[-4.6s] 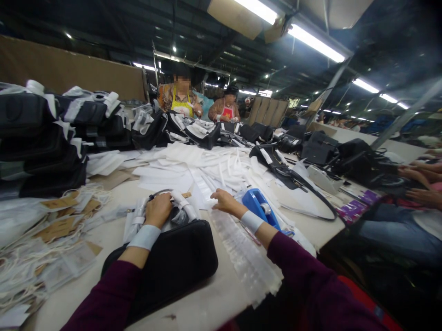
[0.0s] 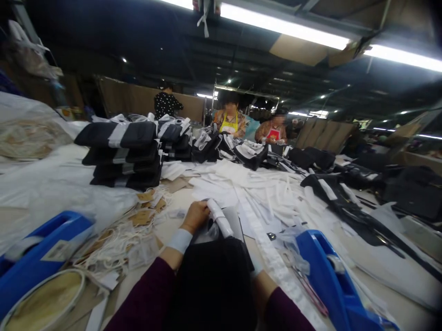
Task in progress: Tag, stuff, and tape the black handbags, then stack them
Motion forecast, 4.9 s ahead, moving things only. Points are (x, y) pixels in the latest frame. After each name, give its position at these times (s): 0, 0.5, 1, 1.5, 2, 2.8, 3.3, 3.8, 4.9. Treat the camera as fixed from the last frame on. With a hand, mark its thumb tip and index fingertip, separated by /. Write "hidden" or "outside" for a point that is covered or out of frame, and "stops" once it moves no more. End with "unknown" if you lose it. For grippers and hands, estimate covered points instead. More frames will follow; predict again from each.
black handbag with wrapped handles: (211, 271) (211, 281) (209, 282) (209, 284) (206, 287) (208, 283) (210, 285) (205, 282) (205, 282)
clear plastic strip: (209, 230) outside (215, 266) (213, 211) (202, 218) (204, 257) (207, 263) (207, 276) (201, 299)
left hand: (208, 209)/(210, 214) (215, 213)/(213, 216) (217, 212)/(215, 216) (210, 203)/(211, 207) (198, 195)/(210, 204) (219, 207)/(219, 219) (220, 214)/(222, 217) (198, 281)/(217, 276) (201, 305)/(216, 285)

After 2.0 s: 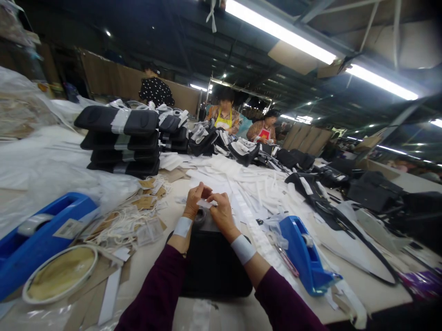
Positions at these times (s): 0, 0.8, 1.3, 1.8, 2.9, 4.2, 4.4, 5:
clear plastic strip: (205, 203) (207, 235) (211, 239) (210, 249) (208, 263) (206, 255) (207, 253) (209, 251)
left hand: (203, 182)/(211, 192) (219, 195)/(218, 205) (222, 200)/(223, 203) (203, 252)/(219, 248) (206, 270)/(218, 255) (201, 265)/(213, 257) (198, 259)/(211, 234) (201, 256)/(211, 227)
right hand: (211, 203)/(208, 203) (209, 253)/(200, 255) (211, 264)/(201, 265) (212, 265)/(203, 264) outside (210, 249)/(207, 257) (213, 244)/(210, 252) (211, 240)/(210, 247)

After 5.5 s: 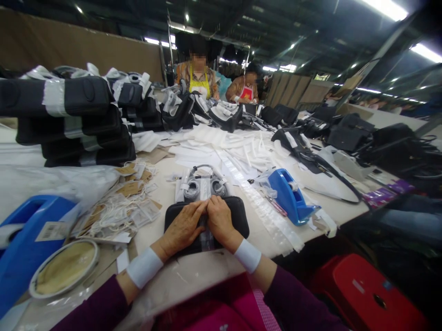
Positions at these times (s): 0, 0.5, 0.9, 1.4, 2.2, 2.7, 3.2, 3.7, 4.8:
clear plastic strip: (206, 219) (210, 221) (208, 217) (207, 213) (208, 220) (207, 229) (209, 231) (209, 224) (205, 221)
left hand: (204, 225)/(210, 203) (202, 232)/(214, 226) (202, 236)/(212, 224) (201, 235)/(212, 223) (205, 237)/(214, 229) (204, 235)/(213, 226) (205, 236)/(214, 228) (204, 235)/(215, 226) (183, 206)/(169, 196)
right hand: (208, 207)/(206, 208) (226, 204)/(222, 205) (317, 187)/(314, 192) (325, 196)/(319, 191) (226, 223)/(229, 227) (198, 209)/(202, 207) (195, 211)/(199, 212) (202, 200)/(203, 194) (228, 200)/(236, 188)

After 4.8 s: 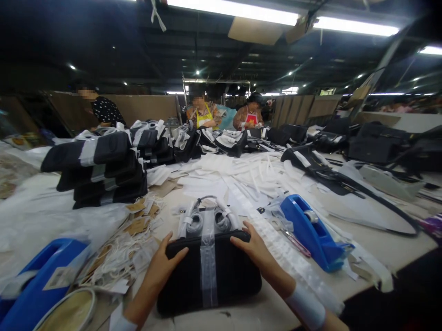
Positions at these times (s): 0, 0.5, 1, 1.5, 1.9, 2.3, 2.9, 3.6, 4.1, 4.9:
black handbag with wrapped handles: (209, 265) (222, 290) (224, 293) (225, 282) (232, 266) (225, 280) (220, 287) (212, 293) (214, 290) (216, 290)
clear plastic strip: (208, 265) (217, 288) (218, 288) (219, 281) (219, 280) (222, 293) (218, 287) (213, 286) (215, 280) (218, 280)
left hand: (184, 246)/(173, 233) (184, 284)/(168, 264) (172, 282)/(169, 268) (189, 264)/(187, 241) (244, 247)/(248, 226) (257, 253)/(257, 230) (185, 225)/(187, 214) (176, 296)/(179, 281) (170, 289)/(175, 274) (175, 281)/(181, 268)
right hand: (232, 238)/(243, 221) (241, 251)/(242, 231) (264, 237)/(260, 244) (265, 232)/(264, 246) (261, 241)/(253, 235) (260, 247)/(250, 240) (260, 247)/(249, 242) (247, 254)/(239, 255) (245, 248)/(237, 256) (244, 246)/(237, 249)

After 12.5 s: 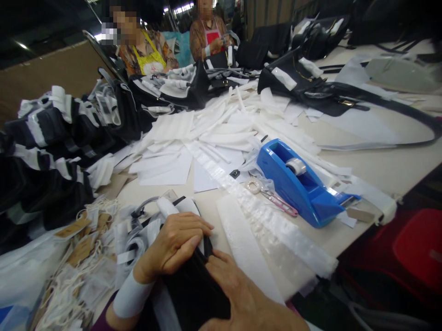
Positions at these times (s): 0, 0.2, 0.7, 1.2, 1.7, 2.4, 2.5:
black handbag with wrapped handles: (176, 285) (179, 289) (181, 283) (190, 278) (181, 279) stops
left hand: (201, 238)/(214, 245) (207, 244)/(214, 253) (199, 260)/(204, 256) (201, 264)/(207, 264) (194, 271)/(188, 271) (197, 286)/(191, 294) (201, 285)/(193, 296)
right hand: outside/(196, 280) outside/(201, 291) outside/(193, 267) outside/(196, 271) (217, 254)/(209, 246) (197, 250)/(199, 245) (200, 253)/(200, 245)

